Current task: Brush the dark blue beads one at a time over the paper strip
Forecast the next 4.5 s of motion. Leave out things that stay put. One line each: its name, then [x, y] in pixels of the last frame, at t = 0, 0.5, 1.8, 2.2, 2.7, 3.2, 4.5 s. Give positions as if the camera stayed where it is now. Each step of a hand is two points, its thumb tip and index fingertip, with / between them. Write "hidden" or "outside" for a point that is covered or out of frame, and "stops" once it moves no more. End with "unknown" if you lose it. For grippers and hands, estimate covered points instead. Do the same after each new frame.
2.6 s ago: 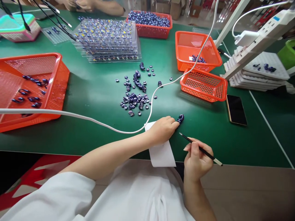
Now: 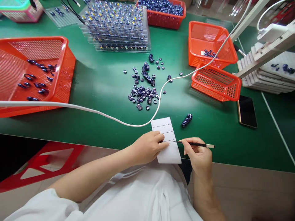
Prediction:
black tweezers with pale end: [194, 144] [196, 144] [201, 144] [197, 144] stops
dark blue bead: [161, 141] [161, 141] [173, 132] stops
left hand: [160, 145]/[166, 146] [161, 146]/[167, 145] [174, 136]/[174, 132] stops
right hand: [184, 141]/[184, 142] [186, 141]/[185, 142] [192, 139]/[193, 139] [188, 139]/[189, 138] [187, 139]/[187, 138] [185, 142]/[186, 139] [187, 140]/[187, 139]

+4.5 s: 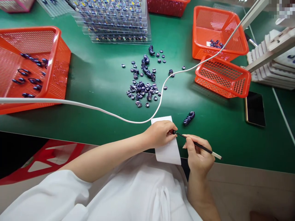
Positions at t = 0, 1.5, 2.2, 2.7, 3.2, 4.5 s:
black tweezers with pale end: [199, 145] [215, 153] [208, 149] [203, 146] [192, 143] [192, 142]
dark blue bead: hidden hidden hidden [162, 132] [158, 141] [159, 141]
left hand: [175, 135]/[176, 132] [184, 128]/[185, 128] [185, 127]/[187, 127] [161, 133]/[168, 133] [160, 147]/[167, 145] [160, 147]/[168, 144]
right hand: [188, 140]/[189, 138] [209, 145]/[209, 146] [165, 106]/[167, 101] [192, 141]/[191, 140] [181, 140]/[181, 141] [181, 140]/[181, 140]

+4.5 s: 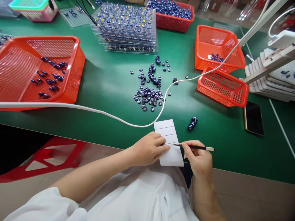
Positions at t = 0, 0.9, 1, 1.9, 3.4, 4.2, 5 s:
black tweezers with pale end: [194, 147] [196, 148] [199, 148] [209, 149] [208, 149] [206, 149] [204, 153]
dark blue bead: [162, 144] [162, 144] [163, 144] [178, 132] [180, 136] stops
left hand: [163, 150]/[171, 148] [164, 150]/[171, 148] [163, 149]/[171, 148] [178, 135]/[184, 133] [181, 140]/[184, 135] stops
right hand: [184, 144]/[183, 145] [186, 144]/[185, 145] [189, 144]/[188, 145] [201, 144]/[202, 145] [199, 143]/[199, 143] [197, 143]/[197, 143] [192, 148]/[193, 145]

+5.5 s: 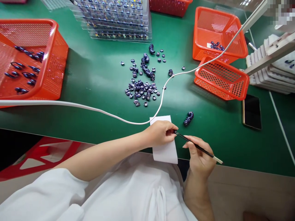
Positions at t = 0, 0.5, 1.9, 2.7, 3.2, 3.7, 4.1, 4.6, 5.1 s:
black tweezers with pale end: [199, 147] [199, 146] [218, 152] [216, 150] [193, 149] [189, 146] [191, 147] [189, 145] [203, 147]
dark blue bead: hidden hidden hidden hidden [155, 140] [156, 143] [155, 142] [155, 142] [163, 137]
left hand: [173, 134]/[178, 132] [174, 135]/[178, 131] [181, 125]/[182, 127] [180, 124]/[183, 125] [158, 144]/[165, 144] [154, 147]/[164, 146] [154, 147]/[164, 146] [155, 147]/[164, 146] [159, 141]/[168, 140]
right hand: [188, 143]/[190, 139] [190, 141]/[189, 139] [213, 145]/[213, 145] [212, 144]/[211, 144] [183, 145]/[183, 144] [179, 144]/[179, 144] [180, 144]/[180, 145] [179, 143]/[179, 144] [194, 142]/[194, 143]

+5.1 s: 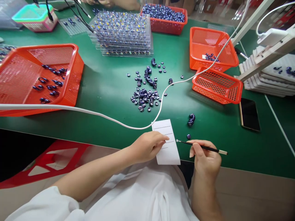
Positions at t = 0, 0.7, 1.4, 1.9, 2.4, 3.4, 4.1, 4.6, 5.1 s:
black tweezers with pale end: [202, 147] [204, 145] [200, 145] [199, 146] [200, 148] [197, 146] [219, 150] [223, 153] [219, 151]
dark blue bead: [166, 139] [176, 133] [175, 134] [175, 134] [175, 133] [175, 133] hidden hidden hidden
left hand: [162, 142]/[170, 141] [179, 138]/[179, 132] [178, 139]/[179, 133] [178, 139]/[179, 133] [177, 137]/[179, 132] [177, 137]/[179, 133] [156, 114]/[161, 109] [189, 139]/[188, 139] [177, 132]/[178, 135]
right hand: [194, 142]/[194, 144] [196, 138]/[196, 140] [191, 139]/[191, 139] [189, 141]/[189, 139] [189, 144]/[191, 141] [187, 142]/[188, 138] [211, 143]/[210, 143] [216, 145]/[216, 146] [212, 144]/[212, 144]

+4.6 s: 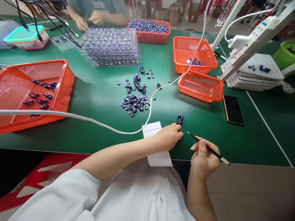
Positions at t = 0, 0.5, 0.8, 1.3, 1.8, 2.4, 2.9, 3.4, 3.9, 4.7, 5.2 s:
black tweezers with pale end: [208, 148] [205, 146] [180, 149] [179, 148] [179, 147] [188, 145] [196, 142] [191, 144] [187, 143] [192, 143] [191, 143]
dark blue bead: hidden hidden hidden [147, 148] [147, 148] [151, 145] [163, 133] [170, 137] [170, 136] [168, 134] [169, 134]
left hand: [179, 138]/[179, 138] [166, 133]/[168, 135] [147, 146]/[154, 148] [148, 152]/[157, 150] [148, 152]/[157, 150] [153, 148]/[155, 142] [172, 138]/[171, 135] [169, 141]/[171, 135] [170, 139]/[173, 135] [170, 138]/[172, 133] [170, 138]/[172, 133]
right hand: [202, 141]/[202, 142] [198, 140]/[199, 140] [172, 148]/[172, 147] [169, 147]/[170, 147] [170, 146]/[170, 147] [181, 141]/[182, 142] [192, 137]/[192, 139] [187, 143]/[187, 142] [183, 142]/[182, 141] [184, 138]/[184, 139] [183, 138]/[183, 138]

